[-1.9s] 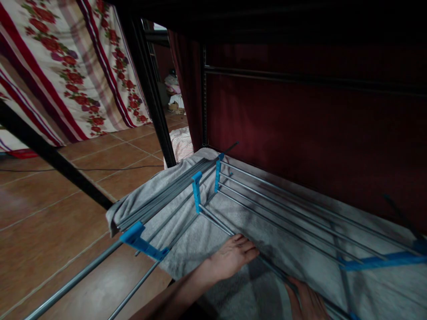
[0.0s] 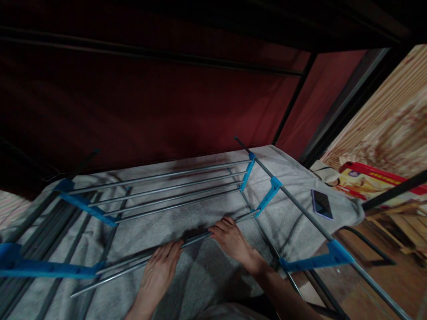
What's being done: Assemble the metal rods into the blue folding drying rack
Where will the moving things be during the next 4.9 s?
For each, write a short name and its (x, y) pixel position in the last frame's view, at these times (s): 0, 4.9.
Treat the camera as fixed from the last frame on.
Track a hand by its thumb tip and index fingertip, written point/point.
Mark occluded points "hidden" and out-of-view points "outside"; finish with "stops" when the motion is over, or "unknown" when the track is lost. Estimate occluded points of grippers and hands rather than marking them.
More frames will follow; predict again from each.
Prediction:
grey metal rod: (189, 243) (164, 288)
left hand: (179, 253)/(183, 244) (29, 318)/(35, 309)

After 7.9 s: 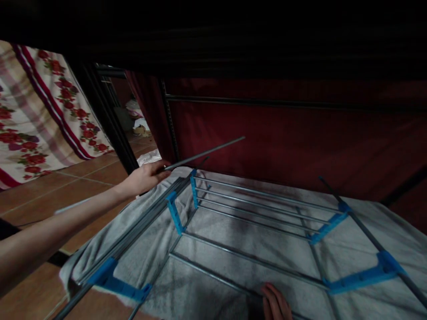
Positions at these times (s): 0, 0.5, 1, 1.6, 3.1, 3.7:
grey metal rod: (167, 169) (225, 205) (230, 220) (246, 257) (245, 253) (241, 251)
left hand: (176, 169)/(174, 169) (239, 217)/(243, 216) unknown

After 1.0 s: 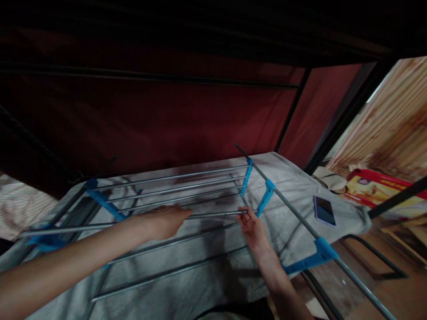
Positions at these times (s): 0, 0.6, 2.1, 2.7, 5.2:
grey metal rod: (163, 219) (191, 242) (191, 238) (186, 239) (180, 243)
metal rack with blue brackets: (188, 222) (188, 222) (191, 223) (190, 223) (198, 223)
right hand: (248, 209)/(246, 209) (248, 211)/(247, 214) (256, 220)/(264, 210) (254, 219)/(262, 208) (144, 258)/(132, 253)

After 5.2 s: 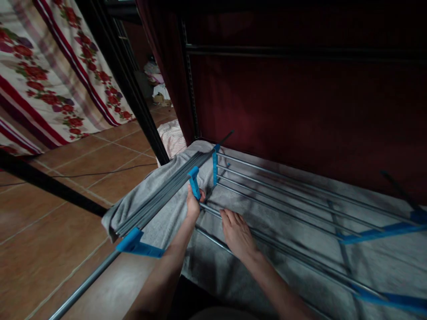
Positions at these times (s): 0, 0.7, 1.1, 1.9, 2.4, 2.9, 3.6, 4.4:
right hand: (227, 223)/(220, 211) (206, 208)/(199, 202) (209, 208)/(201, 199) (208, 206)/(202, 197) (206, 205)/(202, 196) (218, 229)/(213, 218) (230, 228)/(220, 217) (209, 211)/(204, 208)

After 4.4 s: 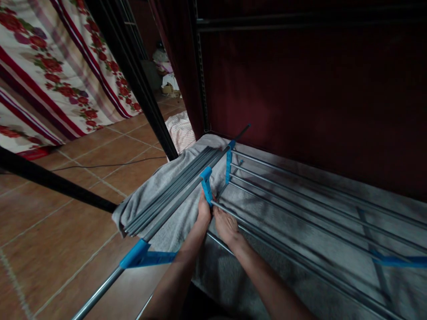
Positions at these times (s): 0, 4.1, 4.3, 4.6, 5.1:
grey metal rod: (268, 237) (271, 236) (273, 235) (282, 242) (279, 238)
metal rack with blue brackets: (275, 228) hidden (283, 225) (285, 227) (283, 223)
left hand: (203, 190)/(211, 198) (268, 240)/(266, 237) (270, 241)/(267, 236) (275, 258)/(284, 255) (282, 242)/(271, 236)

